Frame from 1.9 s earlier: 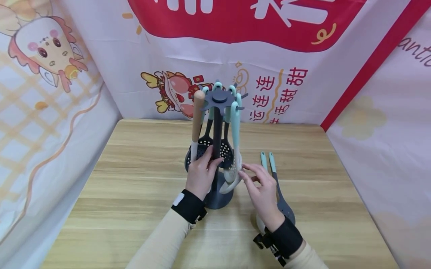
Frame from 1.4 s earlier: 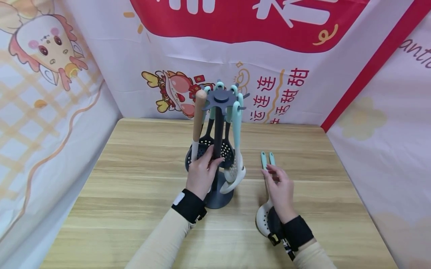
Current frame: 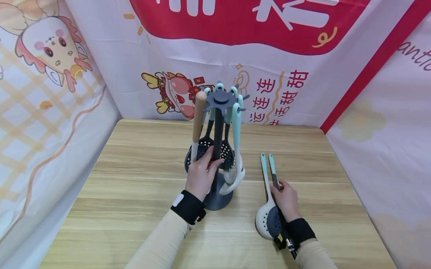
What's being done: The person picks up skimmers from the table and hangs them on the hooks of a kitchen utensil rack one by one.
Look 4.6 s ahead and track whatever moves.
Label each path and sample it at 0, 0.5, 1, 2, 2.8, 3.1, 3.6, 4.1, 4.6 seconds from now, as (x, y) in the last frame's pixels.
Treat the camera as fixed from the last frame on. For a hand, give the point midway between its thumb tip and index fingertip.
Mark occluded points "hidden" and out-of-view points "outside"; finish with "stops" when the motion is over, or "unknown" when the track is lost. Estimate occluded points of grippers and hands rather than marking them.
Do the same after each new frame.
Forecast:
dark gray skimmer with mint handle: (276, 187) (276, 187) (276, 187) (276, 186) (276, 186) (277, 185) (277, 182) (277, 178) (277, 175)
left hand: (217, 153) (217, 153) (217, 152) (219, 144) (222, 146) stops
right hand: (273, 183) (272, 186) (272, 186) (272, 186) (272, 186) (273, 185) (272, 181) (272, 178) (272, 174)

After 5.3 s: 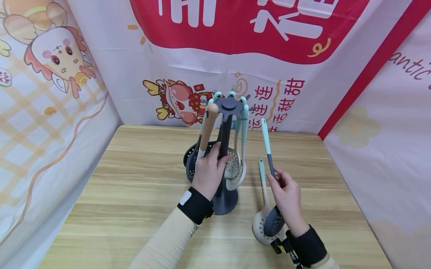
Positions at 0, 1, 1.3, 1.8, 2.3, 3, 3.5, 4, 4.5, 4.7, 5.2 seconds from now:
dark gray skimmer with mint handle: (272, 172) (272, 170) (268, 172) (265, 174) (262, 175) (260, 174) (259, 173) (257, 173) (252, 170) (249, 168) (244, 163)
right hand: (267, 171) (266, 172) (262, 175) (260, 179) (257, 179) (255, 180) (255, 179) (252, 179) (247, 176) (243, 173) (238, 170)

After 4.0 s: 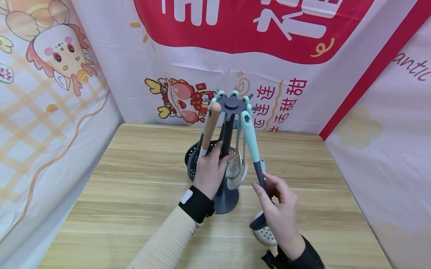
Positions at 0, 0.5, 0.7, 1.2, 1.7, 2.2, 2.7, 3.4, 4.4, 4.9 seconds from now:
dark gray skimmer with mint handle: (259, 173) (253, 169) (249, 167) (244, 162) (241, 159) stops
white skimmer with mint handle: (265, 235) (265, 235) (265, 235) (265, 235) (265, 235) (265, 235) (265, 235) (265, 235) (267, 191) (267, 192)
right hand: (254, 178) (249, 176) (245, 173) (240, 169) (236, 168) (233, 168) (238, 168) (255, 169) (264, 182) (263, 186)

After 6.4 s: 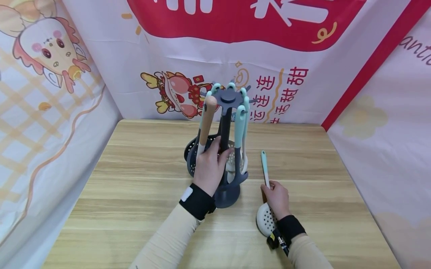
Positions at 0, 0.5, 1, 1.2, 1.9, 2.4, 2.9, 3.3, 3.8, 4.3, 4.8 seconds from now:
white skimmer with mint handle: (268, 187) (268, 187) (267, 186) (270, 183) (276, 167) (272, 165) (261, 164) (249, 167) (243, 166) (243, 167) (239, 167)
right hand: (262, 183) (262, 183) (262, 182) (265, 179) (273, 165) (271, 164) (263, 167) (255, 169) (251, 169) (251, 170) (248, 171)

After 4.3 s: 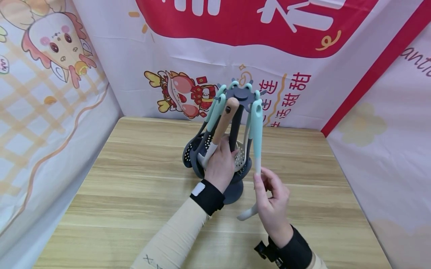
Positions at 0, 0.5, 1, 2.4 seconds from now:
white skimmer with mint handle: (258, 166) (255, 166) (251, 165) (243, 159)
right hand: (253, 172) (250, 173) (247, 171) (238, 165)

